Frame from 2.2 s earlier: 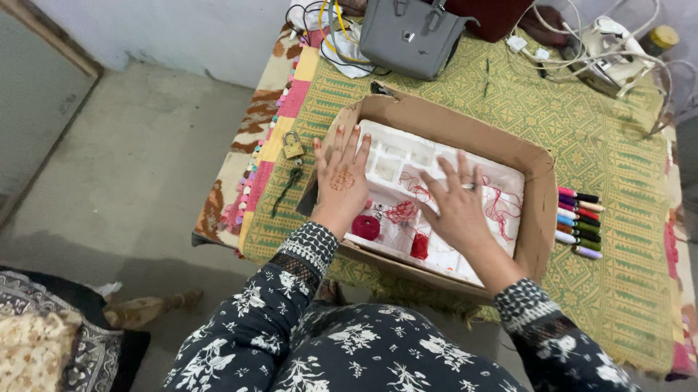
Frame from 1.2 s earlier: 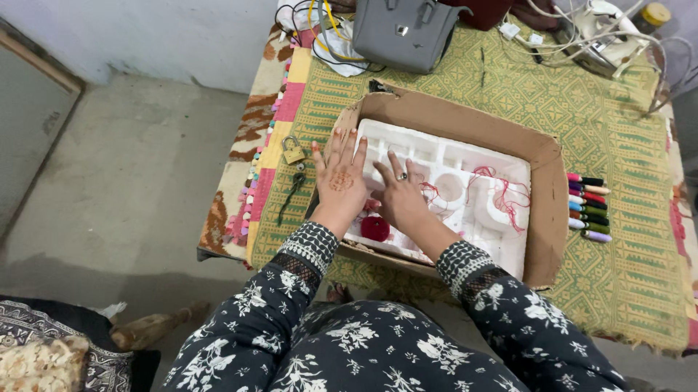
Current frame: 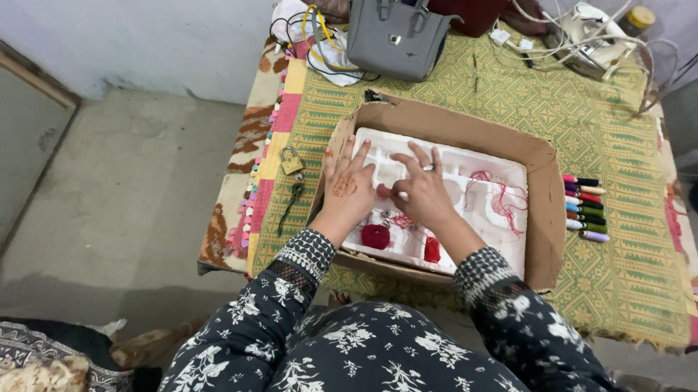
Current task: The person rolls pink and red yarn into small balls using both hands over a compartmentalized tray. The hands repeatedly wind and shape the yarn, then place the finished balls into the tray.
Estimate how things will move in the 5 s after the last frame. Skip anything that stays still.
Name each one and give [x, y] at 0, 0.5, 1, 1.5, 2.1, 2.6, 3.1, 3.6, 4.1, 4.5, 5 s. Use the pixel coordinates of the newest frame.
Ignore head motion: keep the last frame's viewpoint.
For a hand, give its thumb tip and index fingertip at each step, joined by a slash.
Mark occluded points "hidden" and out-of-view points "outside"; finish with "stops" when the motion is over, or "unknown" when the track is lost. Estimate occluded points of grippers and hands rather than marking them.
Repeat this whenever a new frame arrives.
small pink yarn ball: [383, 192] [406, 176] [418, 153] [418, 154] [415, 149] [412, 165] [425, 190] [423, 146] [421, 176] [435, 163] [416, 150]
left hand: [372, 182]/[372, 172] [413, 186]/[405, 176] [412, 162]/[406, 150] [412, 164]/[404, 156] [409, 159]/[400, 152] [408, 172]/[396, 164] [419, 200]/[416, 186] [416, 156]/[409, 148] [414, 179]/[410, 178] [429, 176]/[419, 164] [417, 158]/[412, 151]
right hand: [394, 199]/[398, 198] [418, 182]/[417, 179] [416, 187]/[409, 187] [437, 184]/[431, 185] [434, 191]/[450, 129] [448, 169]/[445, 161] [436, 155]/[435, 147] [409, 184]/[405, 179] [438, 164]/[439, 151] [424, 173]/[423, 157] [438, 177]/[441, 170]

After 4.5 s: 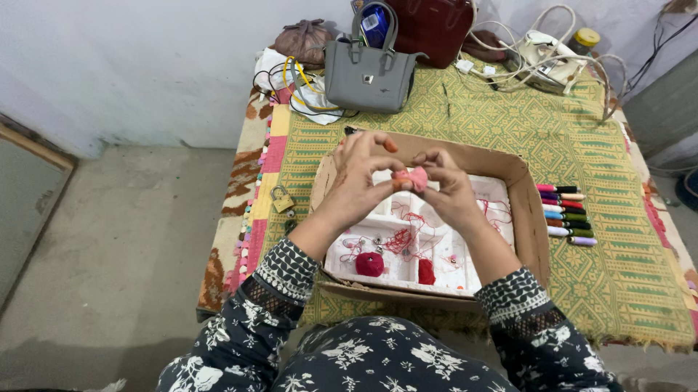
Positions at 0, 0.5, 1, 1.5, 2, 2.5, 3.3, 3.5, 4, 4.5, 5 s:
small pink yarn ball: [416, 179] [397, 168] [426, 184] [404, 161] [430, 188] [401, 166] [404, 156] [396, 165] [420, 179] [396, 170] [424, 175]
left hand: [411, 190]/[401, 181] [398, 176]/[393, 170] [416, 192]/[413, 182] [402, 165]/[397, 167] [422, 196]/[419, 188] [402, 171]/[394, 172] [398, 165]/[396, 159] [399, 168]/[392, 169] [414, 186]/[404, 181] [398, 175]/[391, 171] [415, 184]/[408, 178]
right hand: [408, 189]/[405, 175] [419, 190]/[421, 183] [423, 175]/[419, 163] [425, 191]/[430, 186] [421, 184]/[421, 169] [424, 188]/[428, 186] [409, 202]/[410, 197] [420, 188]/[422, 184] [411, 185]/[408, 170] [422, 179]/[421, 169] [414, 182]/[413, 169]

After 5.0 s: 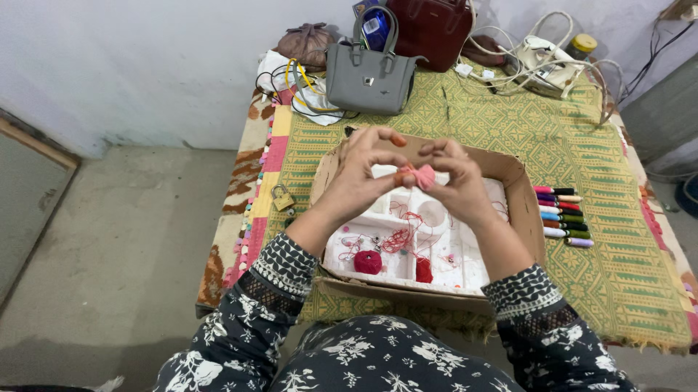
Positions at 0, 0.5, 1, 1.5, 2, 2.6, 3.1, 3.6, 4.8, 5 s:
small pink yarn ball: [423, 176] [399, 160] [426, 185] [397, 155] [421, 183] [397, 148] [415, 182] [404, 153] [401, 171] [420, 190]
left hand: [414, 185]/[407, 179] [395, 166]/[393, 159] [415, 191]/[410, 183] [390, 164]/[384, 157] [410, 184]/[406, 179] [386, 155]/[386, 147] [407, 184]/[402, 180] [392, 159]/[387, 152] [403, 170]/[395, 170] [410, 191]/[409, 185]
right hand: [413, 183]/[412, 171] [420, 181]/[423, 174] [420, 164]/[421, 153] [412, 195]/[413, 189] [430, 148]/[433, 135] [400, 204]/[396, 202] [420, 154]/[420, 141] [409, 193]/[403, 187] [430, 180]/[427, 177] [434, 158]/[437, 154]

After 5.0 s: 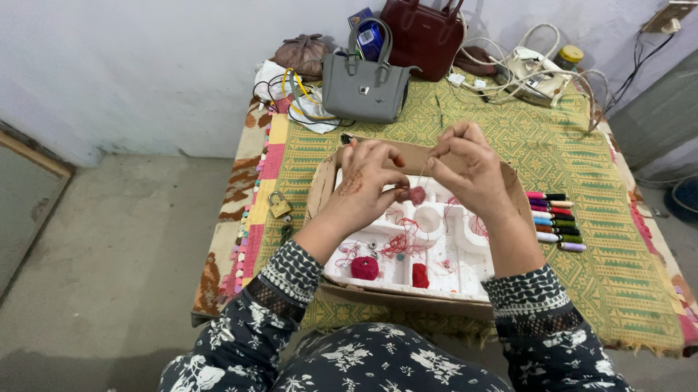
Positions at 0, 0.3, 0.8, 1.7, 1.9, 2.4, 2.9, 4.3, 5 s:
small pink yarn ball: [417, 195] [424, 178] [401, 183] [394, 174] [412, 196] [404, 153] [418, 190] [405, 165] [422, 186]
left hand: [407, 196]/[406, 190] [413, 182]/[407, 176] [397, 185]/[392, 179] [394, 179]/[387, 174] [404, 197]/[400, 188] [395, 158]/[391, 150] [409, 191]/[407, 186] [395, 172]/[387, 166] [409, 191]/[403, 185]
right hand: [430, 164]/[433, 160] [416, 180]/[411, 168] [419, 181]/[420, 179] [422, 184]/[421, 181] [423, 169]/[423, 161] [406, 201]/[409, 197] [427, 158]/[430, 149] [399, 204]/[400, 198] [410, 185]/[413, 172]

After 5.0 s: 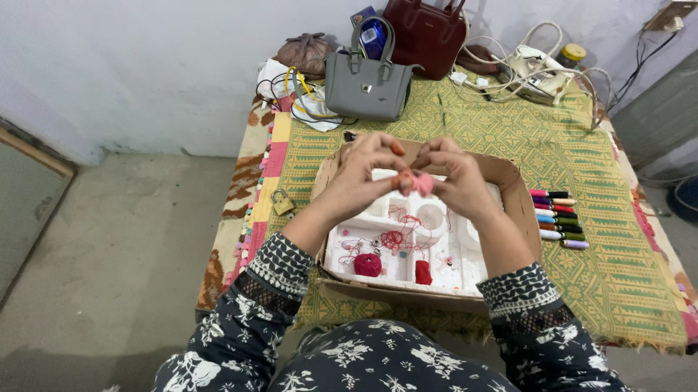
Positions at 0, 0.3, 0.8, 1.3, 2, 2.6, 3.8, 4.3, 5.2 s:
small pink yarn ball: [422, 184] [393, 153] [412, 198] [391, 166] [413, 179] [402, 181] [418, 192] [398, 165] [402, 166]
left hand: [409, 190]/[403, 184] [388, 158]/[380, 152] [403, 198]/[400, 190] [390, 170]/[380, 166] [403, 182]/[395, 176] [400, 185]/[393, 177] [406, 195]/[401, 186] [391, 170]/[384, 165] [395, 172]/[387, 169]
right hand: [410, 184]/[413, 170] [400, 200]/[402, 194] [417, 180]/[417, 171] [406, 200]/[408, 196] [402, 193]/[402, 182] [426, 167]/[430, 161] [413, 173]/[416, 162] [406, 209]/[408, 203] [398, 214]/[401, 209]

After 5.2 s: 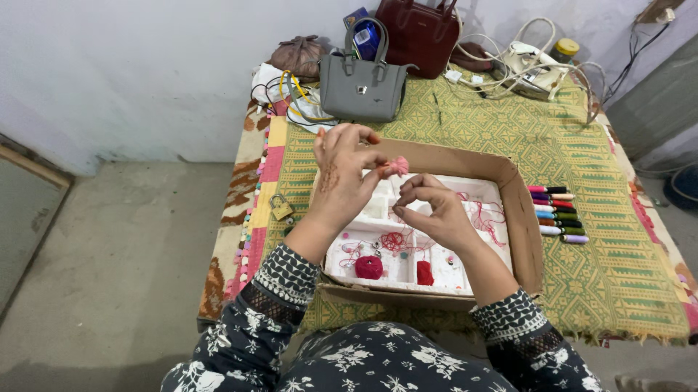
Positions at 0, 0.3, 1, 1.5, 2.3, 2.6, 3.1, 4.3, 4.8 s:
small pink yarn ball: [399, 166] [391, 176] [438, 178] [451, 158] [485, 147] [469, 135] [502, 167] [520, 162] [500, 137]
left hand: [392, 172]/[384, 169] [388, 180]/[387, 176] [426, 182]/[419, 172] [443, 161]/[441, 155] [473, 148]/[466, 140] [463, 137]/[458, 133] [493, 168]/[485, 161] [513, 163]/[505, 156] [488, 140]/[490, 134]
right hand: [397, 213]/[400, 208] [420, 191]/[423, 185] [426, 195]/[430, 182] [480, 185]/[483, 176] [471, 172]/[469, 158] [489, 171]/[489, 164] [487, 141]/[488, 129] [504, 148]/[503, 138] [510, 172]/[508, 163]

